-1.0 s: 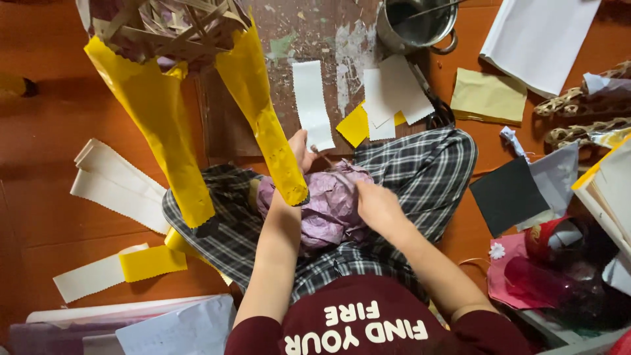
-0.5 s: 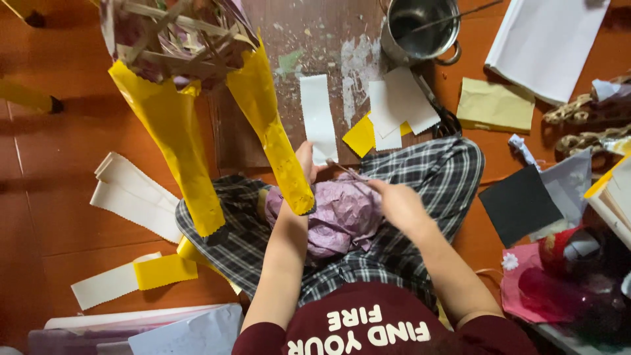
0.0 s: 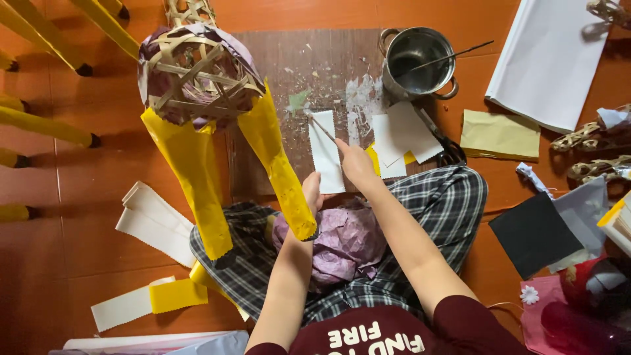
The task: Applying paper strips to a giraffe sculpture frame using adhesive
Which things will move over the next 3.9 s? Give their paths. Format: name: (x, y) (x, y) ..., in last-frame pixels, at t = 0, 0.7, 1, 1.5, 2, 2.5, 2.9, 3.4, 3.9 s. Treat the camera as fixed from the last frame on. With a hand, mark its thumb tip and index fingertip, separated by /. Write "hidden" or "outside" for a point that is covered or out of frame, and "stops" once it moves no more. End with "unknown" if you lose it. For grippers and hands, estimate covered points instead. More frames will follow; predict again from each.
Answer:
thin glue applicator stick: (324, 131) (323, 133) (355, 136) (426, 110) (419, 101) stops
yellow paper strip with white back: (326, 152) (326, 152) (326, 152) (326, 152) (334, 198) (321, 264) (240, 211) (196, 143) (195, 133)
left hand: (327, 161)/(315, 169) (319, 167)/(315, 169) (320, 168)/(317, 169) (320, 178)/(322, 174) (333, 192)/(335, 191) (340, 234)/(336, 232) (188, 210)/(181, 208) (122, 154)/(135, 153) (129, 131)/(139, 133)
right hand: (351, 157)/(338, 141) (348, 160)/(334, 143) (368, 156)/(361, 144) (447, 149)/(439, 136) (351, 211)/(353, 212) (352, 242)/(347, 218) (318, 157)/(318, 148) (271, 94)/(264, 103) (246, 104)/(243, 120)

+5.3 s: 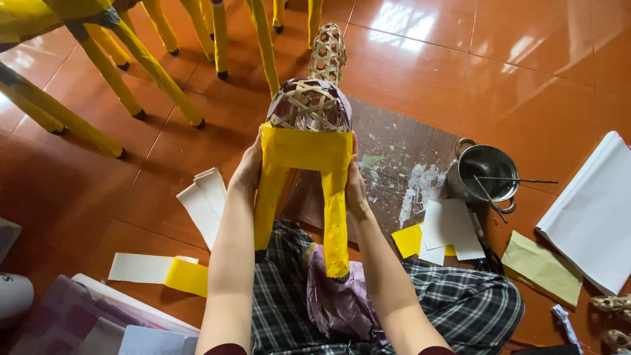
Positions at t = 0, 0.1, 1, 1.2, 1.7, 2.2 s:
yellow paper strip with white back: (307, 149) (307, 146) (313, 148) (317, 144) (325, 122) (325, 122)
left hand: (233, 161)/(255, 169) (233, 162)/(255, 171) (251, 127)/(275, 138) (253, 128)/(277, 133) (183, 220)/(181, 220) (221, 242)/(201, 245)
right hand: (355, 150)/(352, 135) (353, 149)/(352, 133) (370, 157)/(374, 132) (372, 157)/(364, 129) (357, 236)/(360, 204) (349, 245)/(355, 226)

